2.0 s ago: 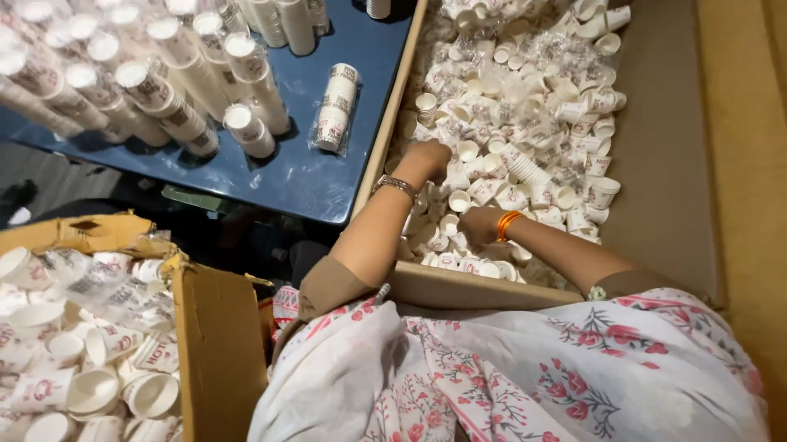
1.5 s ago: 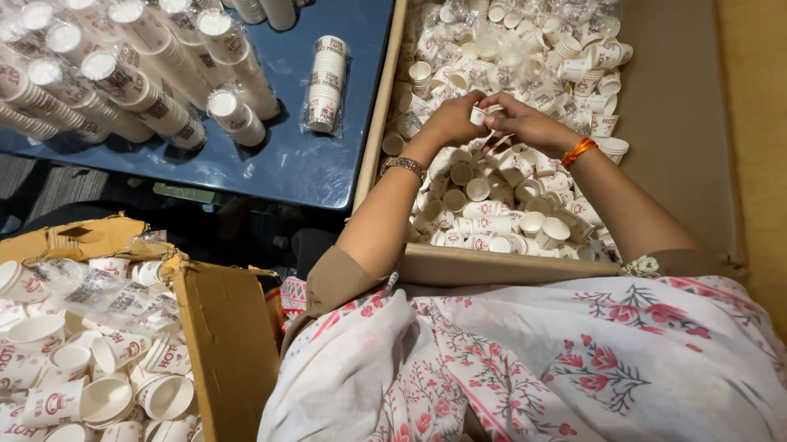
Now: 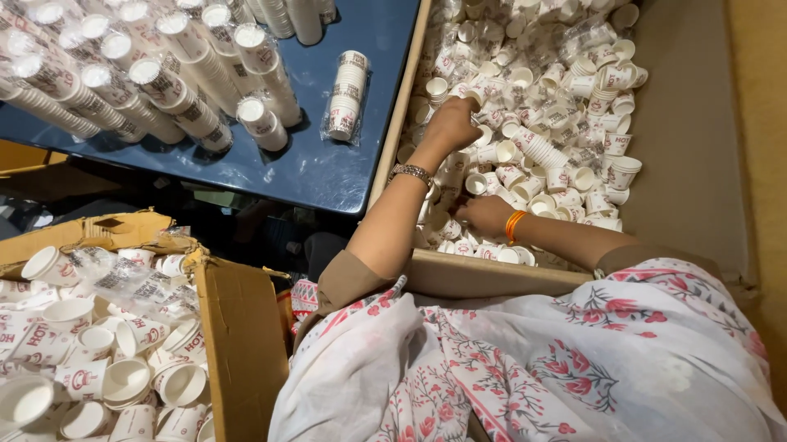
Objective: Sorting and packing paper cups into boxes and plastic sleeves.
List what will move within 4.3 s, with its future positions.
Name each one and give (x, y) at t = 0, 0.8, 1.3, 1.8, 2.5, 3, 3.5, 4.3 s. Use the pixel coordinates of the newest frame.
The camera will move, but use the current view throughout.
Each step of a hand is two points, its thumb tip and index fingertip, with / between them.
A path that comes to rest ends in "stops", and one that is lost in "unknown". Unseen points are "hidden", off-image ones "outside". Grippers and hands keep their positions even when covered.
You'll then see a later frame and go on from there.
stack of nested paper cups: (465, 95) (489, 100) (509, 100) (493, 105) (481, 93) (526, 126) (534, 106) (520, 94)
short stack of paper cups: hidden (621, 40) (519, 85) hidden hidden hidden hidden hidden
short stack of paper cups: (537, 147) (537, 147) (537, 147) (537, 147) (667, 42) (548, 128) hidden hidden
left hand: (476, 133)/(477, 110) (508, 114)/(488, 71) (516, 125)/(507, 77) (508, 118)/(495, 92) (503, 103)/(487, 77) (534, 155)/(533, 105) (534, 139)/(527, 88) (528, 120)/(510, 80)
right hand: (471, 228)/(464, 223) (619, 46)/(631, 19) (531, 89)/(524, 65) (522, 174)/(550, 138) (668, 38)/(689, 3) (535, 151)/(523, 117) (560, 114)/(554, 82) (566, 140)/(563, 132)

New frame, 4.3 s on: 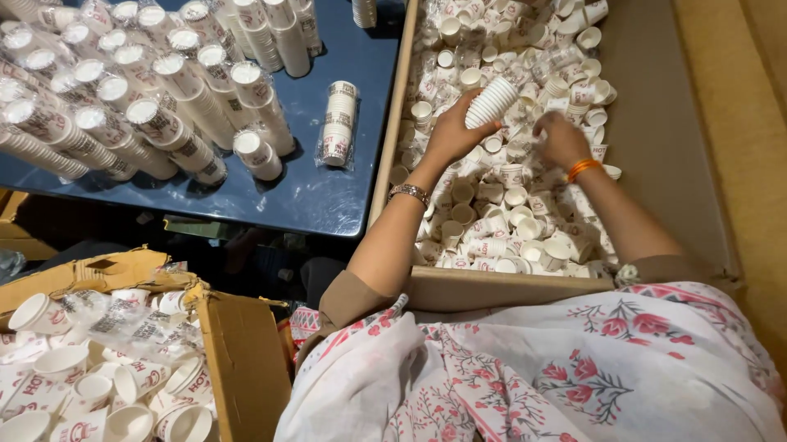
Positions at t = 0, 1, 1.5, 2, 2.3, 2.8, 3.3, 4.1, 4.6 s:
stack of nested paper cups: (491, 103) (492, 117) (480, 122) (465, 94) (473, 98) (470, 92) (466, 95) (481, 110) (471, 92)
short stack of paper cups: hidden hidden hidden hidden hidden hidden (549, 57) (496, 85) hidden
left hand: (500, 127)/(480, 90) (499, 143)/(486, 101) (485, 144)/(483, 87) (468, 118)/(461, 66) (475, 123)/(468, 72) (477, 115)/(465, 65) (478, 114)/(463, 60) (491, 137)/(477, 89) (490, 107)/(471, 78)
right hand: (541, 144)/(537, 136) (517, 106)/(508, 106) (496, 106)/(481, 102) (435, 187)/(427, 162) (424, 192)/(421, 170) (433, 208)/(425, 174) (544, 69)/(574, 29) (486, 104)/(485, 81) (608, 3)/(599, 34)

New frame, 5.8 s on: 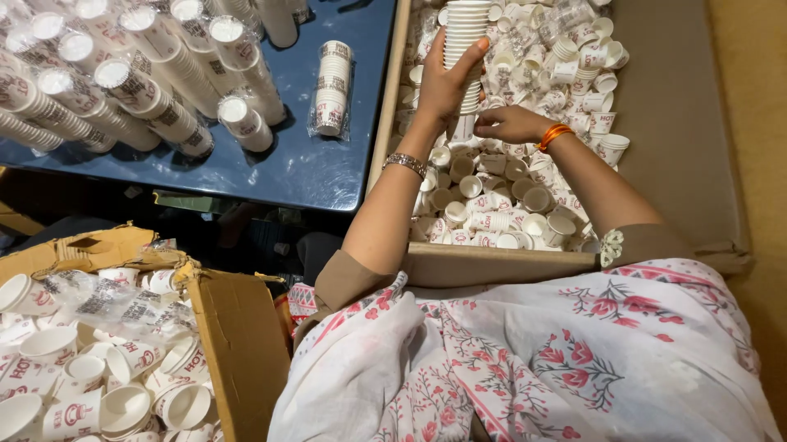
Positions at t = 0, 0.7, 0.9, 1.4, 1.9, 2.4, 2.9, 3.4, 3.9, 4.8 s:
stack of nested paper cups: (465, 49) (461, 41) (465, 48) (468, 58) (490, 62) (484, 52) (479, 61) (483, 56) (453, 48) (476, 60)
left hand: (483, 43)/(474, 29) (482, 41)/(471, 31) (486, 53)/(470, 36) (489, 77)/(473, 44) (493, 106)/(480, 58) (487, 93)/(465, 35) (483, 89)/(471, 32) (480, 88)/(467, 34) (467, 65)/(441, 18) (477, 91)/(465, 37)
right hand: (480, 128)/(480, 122) (443, 197)/(437, 164) (448, 193)/(433, 174) (473, 132)/(476, 102) (545, 8)/outside (526, 8)/outside (503, 26)/(497, 18) (542, 4)/outside (491, 36)/(487, 9) (511, 32)/(509, 31)

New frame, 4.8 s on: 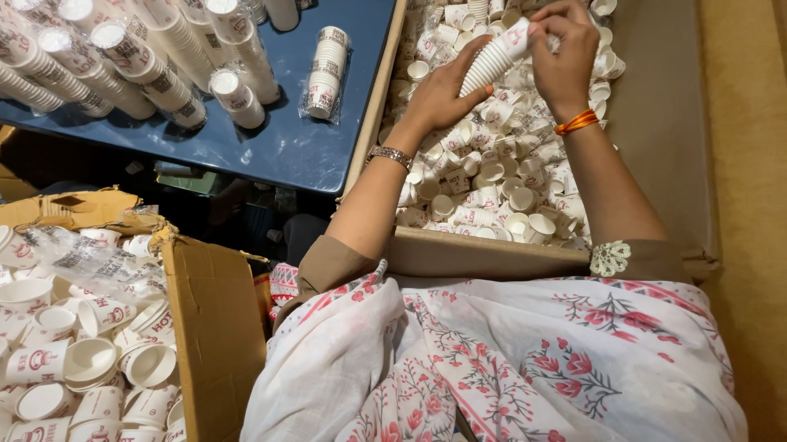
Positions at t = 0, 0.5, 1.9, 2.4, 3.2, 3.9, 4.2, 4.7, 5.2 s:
stack of nested paper cups: (494, 59) (444, 121) (504, 5) (488, 40) (485, 45) (483, 45) (495, 32) (494, 24) (495, 19)
clear plastic sleeve: hidden hidden (440, 52) (448, 49) (445, 55) (448, 64) (454, 72) (448, 75) (445, 23)
left hand: (492, 91)/(486, 35) (469, 77)/(447, 77) (428, 56)/(428, 38) (436, 52)/(438, 40) (435, 50)/(451, 39) (449, 64)/(456, 44) (463, 88)/(459, 65) (442, 83)/(457, 72) (444, 58)/(445, 25)
right hand: (532, 34)/(530, 33) (468, 113)/(450, 72) (495, 53)/(512, 24) (484, 77)/(490, 22) (478, 86)/(482, 29) (480, 84)/(486, 22) (479, 79)/(490, 28) (477, 75)/(494, 8) (475, 71)/(486, 13)

